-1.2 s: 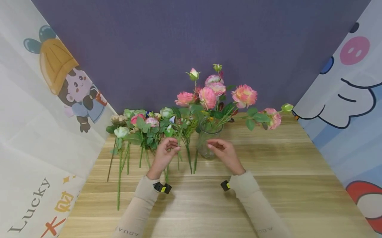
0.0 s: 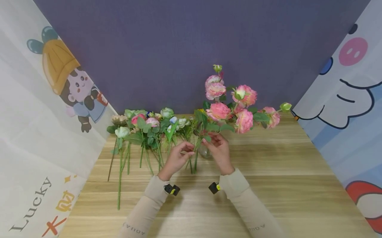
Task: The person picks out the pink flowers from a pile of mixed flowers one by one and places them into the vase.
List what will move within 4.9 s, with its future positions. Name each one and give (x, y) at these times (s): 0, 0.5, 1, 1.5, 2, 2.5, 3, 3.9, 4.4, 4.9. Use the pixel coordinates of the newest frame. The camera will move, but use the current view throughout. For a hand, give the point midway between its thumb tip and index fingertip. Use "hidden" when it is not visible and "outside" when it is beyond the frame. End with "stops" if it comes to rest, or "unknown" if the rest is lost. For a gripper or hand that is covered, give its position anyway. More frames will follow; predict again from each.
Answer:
coral-pink peony stem: (226, 119) (231, 120) (238, 121) (249, 120) (264, 117) (283, 114) (291, 113) (273, 114) (263, 116) (258, 115)
left hand: (196, 151) (197, 150) (197, 150) (195, 151) (186, 150) (177, 149) (166, 147) (161, 147) stops
right hand: (206, 138) (211, 137) (217, 134) (226, 129) (240, 124) (258, 116) (267, 113) (247, 117) (239, 122) (236, 124)

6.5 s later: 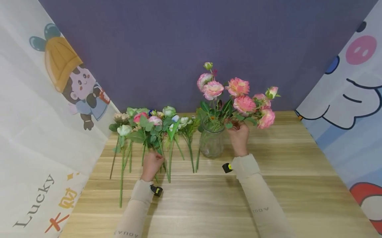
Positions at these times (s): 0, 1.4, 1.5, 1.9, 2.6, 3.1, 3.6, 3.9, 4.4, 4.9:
pale pink peony stem: (156, 127) (157, 125) (158, 124) (159, 121) (166, 111) (176, 109) (189, 110) (194, 111) (201, 112) (207, 114)
left hand: (164, 159) (167, 155) (167, 154) (169, 154) (173, 150) (178, 150) (185, 152) (189, 153) (194, 154) (197, 153)
right hand: (232, 122) (232, 124) (231, 125) (231, 129) (228, 134) (223, 135) (211, 138) (203, 139) (198, 138) (202, 137)

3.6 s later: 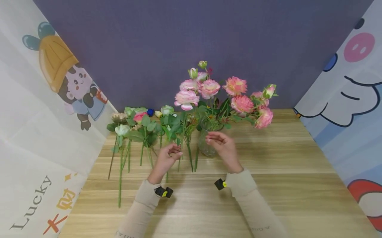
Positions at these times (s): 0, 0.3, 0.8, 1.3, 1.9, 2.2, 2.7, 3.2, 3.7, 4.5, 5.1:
pale pink peony stem: (186, 110) (191, 111) (198, 112) (205, 114) (211, 117) (212, 118) (216, 118) (230, 112) (258, 105) (294, 107) (278, 105)
left hand: (183, 151) (187, 152) (192, 153) (195, 153) (196, 152) (196, 151) (196, 152) (192, 151) (183, 152) (167, 147) (164, 148)
right hand: (209, 137) (200, 139) (196, 138) (200, 137) (203, 137) (203, 137) (206, 137) (215, 134) (231, 125) (254, 115) (248, 118)

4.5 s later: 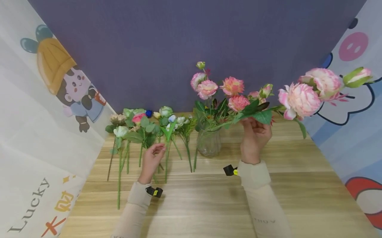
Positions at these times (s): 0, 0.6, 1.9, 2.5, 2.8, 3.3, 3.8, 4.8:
pale pink peony stem: (289, 106) (274, 104) (240, 113) (242, 116) (240, 117) (239, 118) (236, 118) (233, 115)
left hand: (165, 147) (162, 148) (162, 151) (158, 150) (157, 151) (156, 151) (156, 151) (149, 154)
right hand: (251, 115) (245, 117) (226, 128) (229, 126) (228, 126) (226, 126) (226, 125) (227, 129)

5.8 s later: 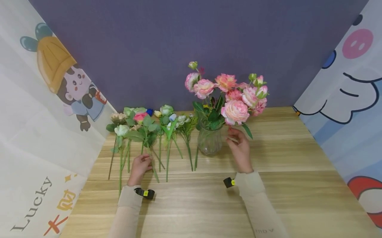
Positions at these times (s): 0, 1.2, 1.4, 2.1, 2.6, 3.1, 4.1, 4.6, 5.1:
large bright pink rose: (143, 127) (156, 110) (166, 108) (197, 105) (203, 95) (212, 83) (216, 70) (221, 61) (229, 54)
left hand: (151, 158) (163, 150) (168, 150) (189, 151) (198, 143) (197, 134) (215, 129) stops
right hand: (230, 135) (212, 142) (209, 142) (198, 143) (199, 134) (207, 124) (212, 116) (216, 109) (220, 100)

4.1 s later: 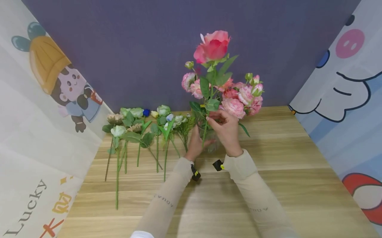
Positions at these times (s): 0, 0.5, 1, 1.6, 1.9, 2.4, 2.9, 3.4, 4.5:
large bright pink rose: (213, 70) (217, 60) (226, 53) (239, 50) (239, 51) (240, 52) (241, 54) (221, 62) (213, 87)
right hand: (210, 116) (213, 109) (217, 100) (221, 96) (220, 97) (221, 98) (221, 99) (215, 107) (211, 120)

